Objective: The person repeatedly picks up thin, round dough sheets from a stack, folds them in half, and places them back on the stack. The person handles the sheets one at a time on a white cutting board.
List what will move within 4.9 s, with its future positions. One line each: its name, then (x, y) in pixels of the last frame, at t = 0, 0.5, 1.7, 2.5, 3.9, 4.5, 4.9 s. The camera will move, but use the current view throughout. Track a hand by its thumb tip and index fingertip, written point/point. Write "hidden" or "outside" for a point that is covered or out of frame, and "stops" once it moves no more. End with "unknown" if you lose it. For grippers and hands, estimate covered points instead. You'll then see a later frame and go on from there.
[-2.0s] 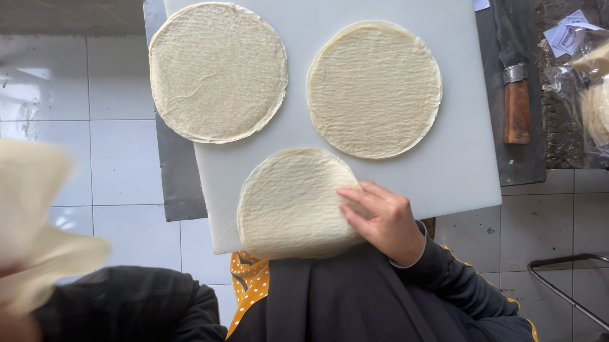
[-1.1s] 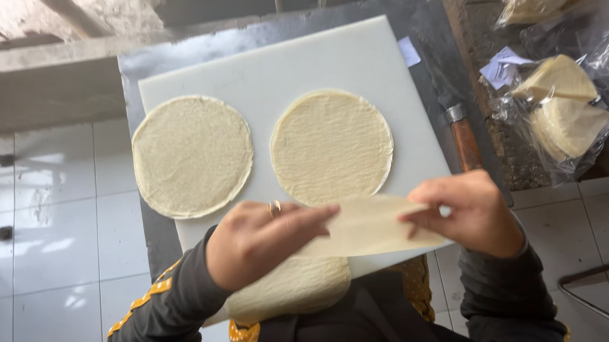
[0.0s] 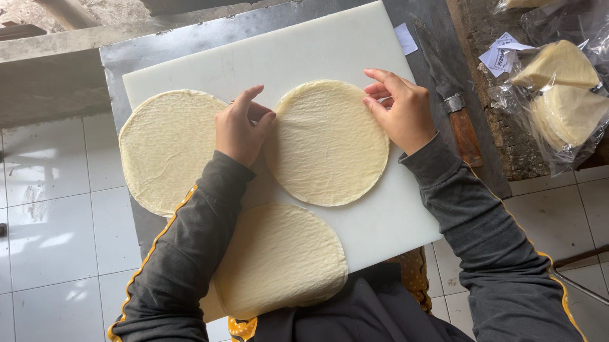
thin round dough sheet: hidden hidden hidden (338, 244) (353, 255) (355, 268) (357, 264)
thin round dough sheet: (281, 258) (279, 261) (275, 292) (288, 224) (318, 265) (314, 276) (317, 267)
left hand: (270, 115)/(261, 86) (278, 218)/(261, 199) (259, 296)/(264, 292) (314, 245)/(311, 246) (305, 253)/(303, 238) (303, 260)/(307, 251) (294, 260)/(300, 251)
right hand: (363, 97)/(364, 68) (362, 105)/(365, 83) (286, 281)/(272, 271) (339, 231)/(343, 227) (344, 231)/(342, 223) (344, 237)/(342, 230) (348, 233)/(353, 229)

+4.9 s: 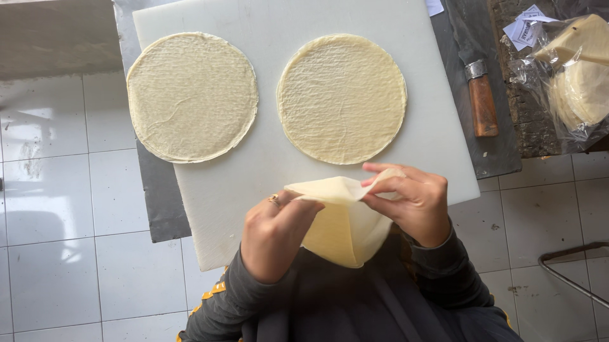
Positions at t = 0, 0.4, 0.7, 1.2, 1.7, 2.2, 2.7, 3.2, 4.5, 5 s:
thin round dough sheet: (371, 219) (380, 220) (387, 181) (419, 159) (368, 217) (370, 156) (345, 101) (346, 100) (337, 99) (337, 99)
thin round dough sheet: (328, 223) (319, 234) (297, 211) (227, 194) (247, 201) (247, 201) (247, 201) (247, 201) (270, 195) (277, 188)
left hand: (307, 211)/(315, 201) (294, 212)/(310, 188) (261, 217)/(268, 177) (188, 198)/(187, 167) (308, 250)/(303, 159) (315, 157)/(305, 157) (295, 77)/(289, 54) (295, 80)/(282, 54) (304, 208)/(306, 205) (313, 214)/(313, 209)
right hand: (363, 190)/(369, 185) (379, 181)/(375, 171) (402, 167)/(406, 148) (451, 155)/(460, 132) (412, 247)/(394, 235) (402, 156)/(387, 125) (388, 72)/(389, 31) (387, 70)/(391, 27) (308, 210)/(307, 183) (319, 202)/(323, 195)

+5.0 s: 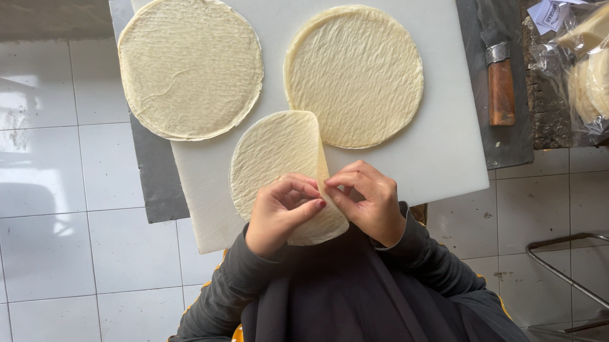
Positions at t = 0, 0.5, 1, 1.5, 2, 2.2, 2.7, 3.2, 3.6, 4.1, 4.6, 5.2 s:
thin round dough sheet: hidden hidden hidden hidden (340, 198) (349, 207) (357, 193) (353, 213) (359, 194) (361, 213) (387, 196) (482, 167)
thin round dough sheet: (284, 171) (283, 170) (279, 170) (280, 170) (283, 178) (292, 187) (300, 187) (304, 194) (313, 199) (316, 220) (294, 209) (253, 191)
left hand: (319, 201)/(319, 195) (322, 206)/(319, 202) (319, 204)/(311, 201) (317, 197)/(317, 183) (300, 196)/(311, 184) (318, 196)/(308, 190) (303, 196)/(297, 182) (328, 199)/(319, 188) (303, 192)/(300, 181) (319, 190)/(316, 185) (245, 187)/(251, 186) (203, 172)/(188, 172)
right hand: (326, 188)/(331, 181) (330, 203)/(336, 193) (329, 200)/(339, 185) (338, 184)/(337, 176) (349, 180)/(347, 173) (345, 182)/(355, 176) (361, 178)/(358, 170) (339, 198)/(342, 189) (363, 193)/(353, 187) (356, 196)/(349, 191) (413, 162)/(412, 154) (516, 157)/(524, 149)

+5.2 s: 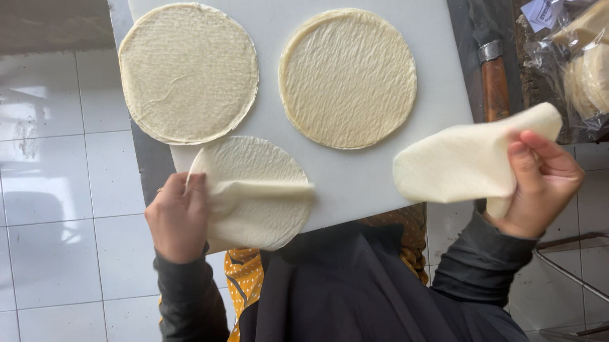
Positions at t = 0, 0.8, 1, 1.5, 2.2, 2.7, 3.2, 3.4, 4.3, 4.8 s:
thin round dough sheet: (471, 160) (415, 76) (369, 56) (355, 79) (351, 84) (351, 84) hidden hidden hidden hidden
thin round dough sheet: (252, 192) (264, 207) (264, 207) (264, 207) (262, 216) (330, 187) (367, 98) (351, 93) (347, 86) (347, 86)
left hand: (203, 174)/(189, 174) (338, 93)/(334, 87) (333, 103)/(331, 103) (310, 135)/(316, 135) (285, 169)/(279, 158) (287, 177)/(284, 162) (319, 59)/(310, 49) (304, 56)/(292, 29) (261, 82)/(237, 72) (249, 97)/(243, 91)
right hand: (507, 150)/(515, 142) (446, 87)/(461, 69) (404, 81)/(407, 79) (401, 120)/(395, 112) (312, 188)/(309, 148) (379, 170)/(384, 154) (398, 45)/(405, 29) (395, 49)/(402, 18) (397, 51)/(400, 25) (402, 42)/(411, 10)

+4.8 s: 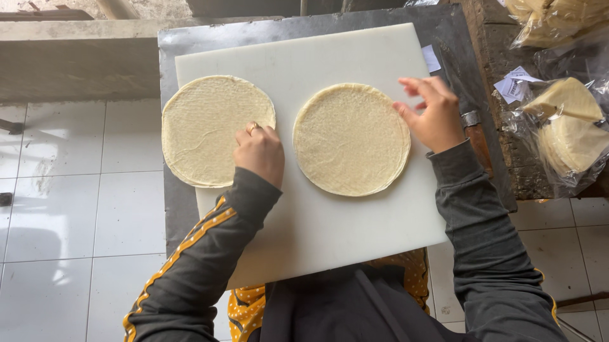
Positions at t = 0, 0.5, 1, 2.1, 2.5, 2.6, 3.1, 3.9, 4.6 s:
stack of round dough sheets: (218, 131) (252, 179) (278, 209) (280, 210) (284, 214) (289, 216) (362, 220) (291, 157) (227, 120)
thin round dough sheets: hidden hidden hidden hidden hidden (299, 224) (270, 271) (114, 328) (295, 223)
left hand: (265, 144)/(259, 140) (268, 210)/(276, 207) (288, 225)/(293, 220) (304, 226)/(303, 218) (307, 238)/(306, 223) (301, 238)/(298, 234) (205, 278)/(213, 259) (122, 329)/(132, 321) (302, 226)/(312, 229)
right hand: (395, 105)/(401, 81) (336, 189)/(327, 164) (307, 243)/(300, 211) (319, 219)/(325, 214) (316, 218)/(324, 208) (331, 205)/(337, 201) (405, 180)/(400, 169) (330, 98)/(321, 81) (319, 238)/(317, 215)

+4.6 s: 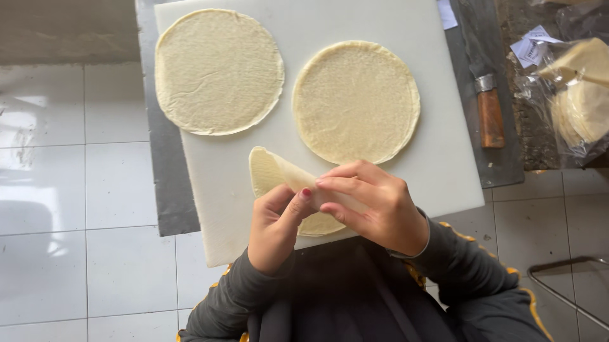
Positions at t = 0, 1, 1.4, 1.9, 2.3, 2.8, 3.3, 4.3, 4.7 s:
thin round dough sheets: (297, 190) (312, 186) (312, 190) (312, 192) (314, 194) (325, 195) (334, 199) (344, 196) (353, 208)
left hand: (305, 194)/(315, 197) (342, 211)/(334, 203) (344, 218)/(335, 209) (330, 212)/(321, 209) (322, 209)/(327, 195) (319, 204)/(327, 191) (319, 202)/(335, 190) (317, 219)/(342, 201) (328, 208)/(348, 197)
right hand: (324, 205)/(322, 180) (356, 203)/(352, 207) (348, 215)/(350, 210) (355, 196)/(359, 194) (356, 195)/(354, 193) (352, 188)/(349, 179) (352, 186)/(352, 175) (362, 197)/(360, 182) (372, 195)/(367, 186)

